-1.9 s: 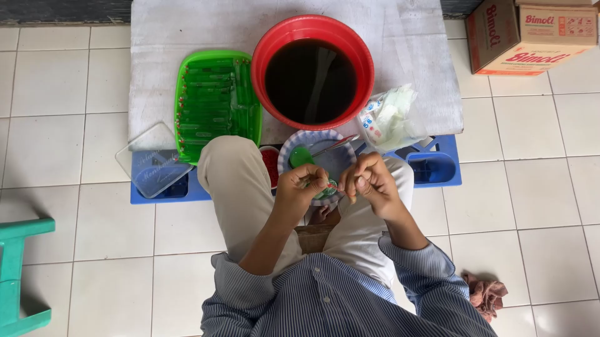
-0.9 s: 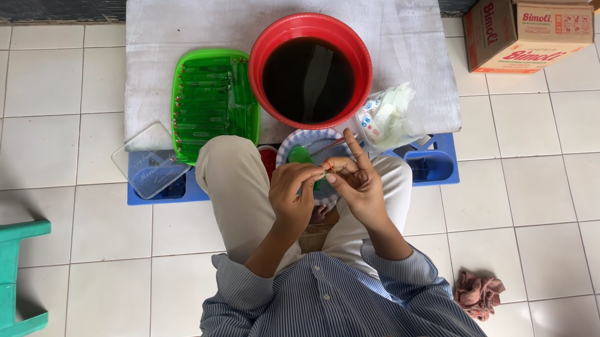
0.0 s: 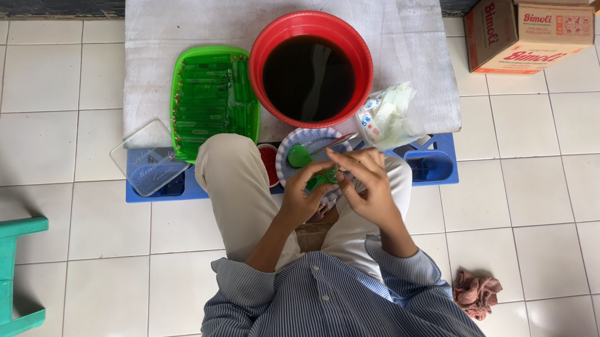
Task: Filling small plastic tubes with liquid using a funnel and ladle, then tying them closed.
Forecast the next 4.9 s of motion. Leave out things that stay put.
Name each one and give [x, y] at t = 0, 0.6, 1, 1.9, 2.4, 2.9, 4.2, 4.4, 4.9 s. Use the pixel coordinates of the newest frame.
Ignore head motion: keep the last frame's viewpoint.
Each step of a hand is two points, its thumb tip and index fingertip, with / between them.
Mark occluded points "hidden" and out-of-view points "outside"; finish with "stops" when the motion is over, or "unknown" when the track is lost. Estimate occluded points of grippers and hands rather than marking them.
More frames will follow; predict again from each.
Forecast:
tied plastic tube of green liquid: [322, 178] [317, 177] [283, 164] [238, 123] hidden hidden hidden hidden hidden
left hand: [333, 181]/[333, 162] [307, 166]/[306, 145] [259, 155]/[254, 149] [220, 122]/[202, 114] [212, 89]/[197, 80] [221, 97]/[203, 87] [367, 153]/[370, 143] [373, 152]/[380, 136] [374, 140]/[379, 132]
right hand: [339, 173]/[330, 152] [326, 186]/[318, 164] [302, 176]/[306, 166] [266, 129]/[265, 123] [228, 104]/[230, 84] [235, 112]/[231, 87] [381, 154]/[381, 153] [374, 152]/[382, 151] [381, 144]/[385, 144]

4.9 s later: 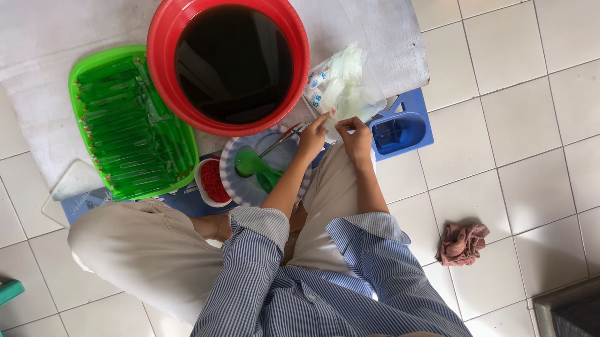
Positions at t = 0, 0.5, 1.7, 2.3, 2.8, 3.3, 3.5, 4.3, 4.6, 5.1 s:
clear plastic tube: hidden [340, 125] [248, 137] [218, 189] [233, 194] [238, 198] [240, 196] [245, 196] stops
green plastic funnel: [269, 179] [269, 179] [269, 179] [271, 180] [276, 161] [282, 175] [279, 177] [274, 181] [277, 179] [277, 176]
left hand: [325, 124]/[330, 113] [322, 124]/[322, 109] [236, 138]/[236, 122] [219, 197]/[217, 185] [234, 194]/[234, 186] [245, 192]/[236, 190] [246, 194]/[237, 188] [251, 195]/[244, 189] [254, 195]/[241, 186] [256, 193]/[241, 184]
right hand: [336, 126]/[340, 125] [366, 112]/[369, 117] [276, 167]/[274, 166] [285, 181]/[273, 179] [284, 179]/[283, 174] [286, 203]/[293, 198] [281, 205]/[288, 200] [280, 208]/[283, 204] [283, 205]/[288, 200] [282, 204]/[287, 199]

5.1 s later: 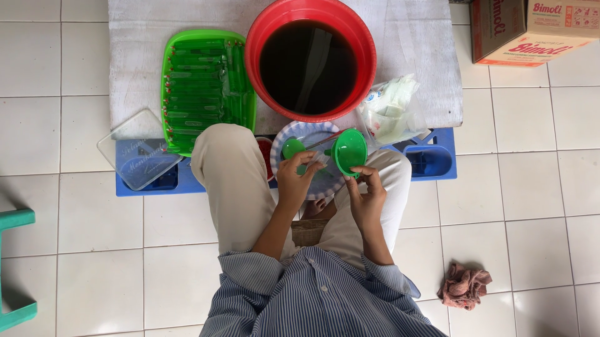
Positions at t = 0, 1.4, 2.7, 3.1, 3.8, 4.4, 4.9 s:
clear plastic tube: [317, 161] [311, 167] [317, 172] [313, 166] [306, 156] [303, 152] [317, 153]
green plastic funnel: [348, 152] [343, 155] [342, 156] [325, 165] [312, 175] [313, 169] [346, 144]
left hand: [324, 163]/[314, 152] [318, 162]/[316, 156] [330, 170]/[327, 163] [322, 166]/[316, 149] [309, 153]/[306, 144] [299, 154]/[289, 132] [316, 155]/[306, 131]
right hand: [348, 175]/[355, 171] [352, 173]/[353, 171] [349, 175]/[350, 173] [333, 186]/[336, 178] [328, 162]/[332, 155] [303, 178]/[309, 175] [346, 160]/[348, 162]

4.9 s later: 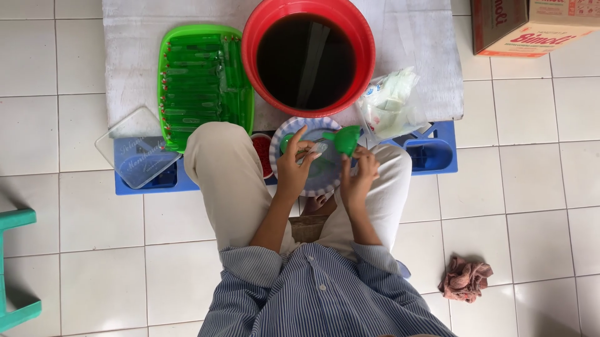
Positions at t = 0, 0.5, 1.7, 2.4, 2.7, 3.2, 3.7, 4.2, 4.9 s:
clear plastic tube: [316, 150] [316, 150] hidden hidden hidden [297, 82] [282, 59] [293, 67] [287, 78]
green plastic funnel: [344, 140] [341, 147] [324, 159] [283, 129] [289, 125] [287, 21] outside outside [276, 19]
green plastic ladle: [288, 143] [288, 143] [288, 143] [288, 143] [305, 151] [319, 92] [312, 15] outside outside
left hand: [315, 152]/[304, 127] [315, 152]/[304, 130] [318, 160]/[305, 126] [283, 138]/[257, 124] [289, 133]/[263, 118] [289, 61]/[261, 18] [275, 58]/[244, 20] [282, 62]/[251, 24] [283, 68]/[238, 19]
right hand: [346, 156]/[348, 158] [344, 164]/[348, 168] [331, 171]/[326, 170] [321, 162]/[319, 156] [319, 165]/[318, 161] [339, 145]/[340, 138] [327, 116]/[331, 115] [322, 120]/[326, 116] [346, 102]/[346, 97]

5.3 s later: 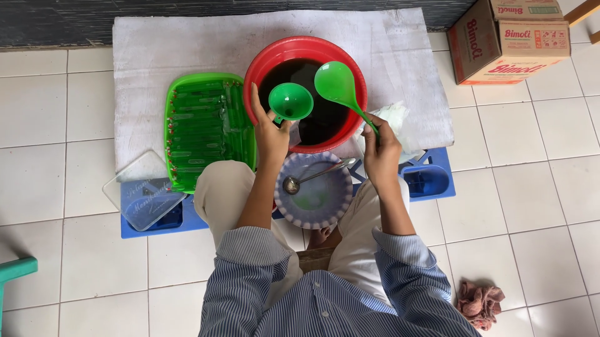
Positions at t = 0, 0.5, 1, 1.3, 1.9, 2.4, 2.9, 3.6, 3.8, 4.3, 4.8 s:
green plastic ladle: [338, 87] [317, 96] [314, 83] [319, 79] [308, 102] [313, 90] [319, 80] [318, 105] [305, 112] [310, 91] [317, 116]
left hand: [289, 121]/[253, 85] [297, 123]/[262, 83] [297, 118]/[260, 84] [299, 108]/[252, 77] [296, 104]/[247, 75] [292, 104]/[246, 76] [291, 111]/[250, 83] [296, 125]/[267, 91] [294, 126]/[266, 90] [295, 121]/[265, 89] [299, 116]/[266, 85]
right hand: [368, 125]/[365, 117] [359, 129]/[358, 120] [356, 131]/[354, 123] [348, 139]/[349, 131] [334, 151]/[334, 147] [338, 146]/[336, 139] [356, 135]/[354, 126] [369, 127]/[363, 116] [359, 134]/[353, 125] [366, 131]/[359, 123] [335, 150]/[341, 155]

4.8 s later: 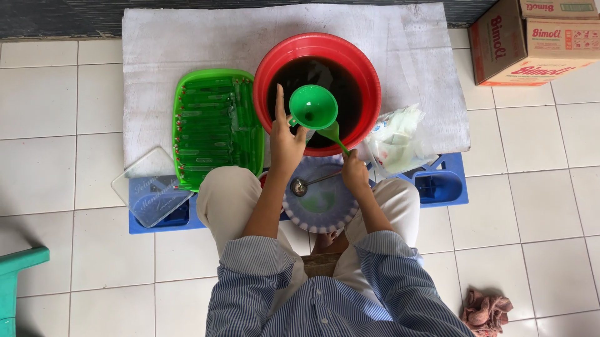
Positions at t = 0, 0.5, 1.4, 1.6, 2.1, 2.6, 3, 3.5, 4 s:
green plastic ladle: [331, 132] [326, 139] [338, 101] [344, 87] [320, 102] [349, 79] [340, 125] [330, 133] [335, 120]
right hand: [345, 153]/[351, 157] [339, 153]/[347, 156] [355, 137]/[359, 144] [368, 131]/[370, 135] [361, 144]/[369, 141] [367, 132]/[364, 135] [347, 146]/[350, 154] [339, 149]/[347, 157] [342, 150]/[345, 158]

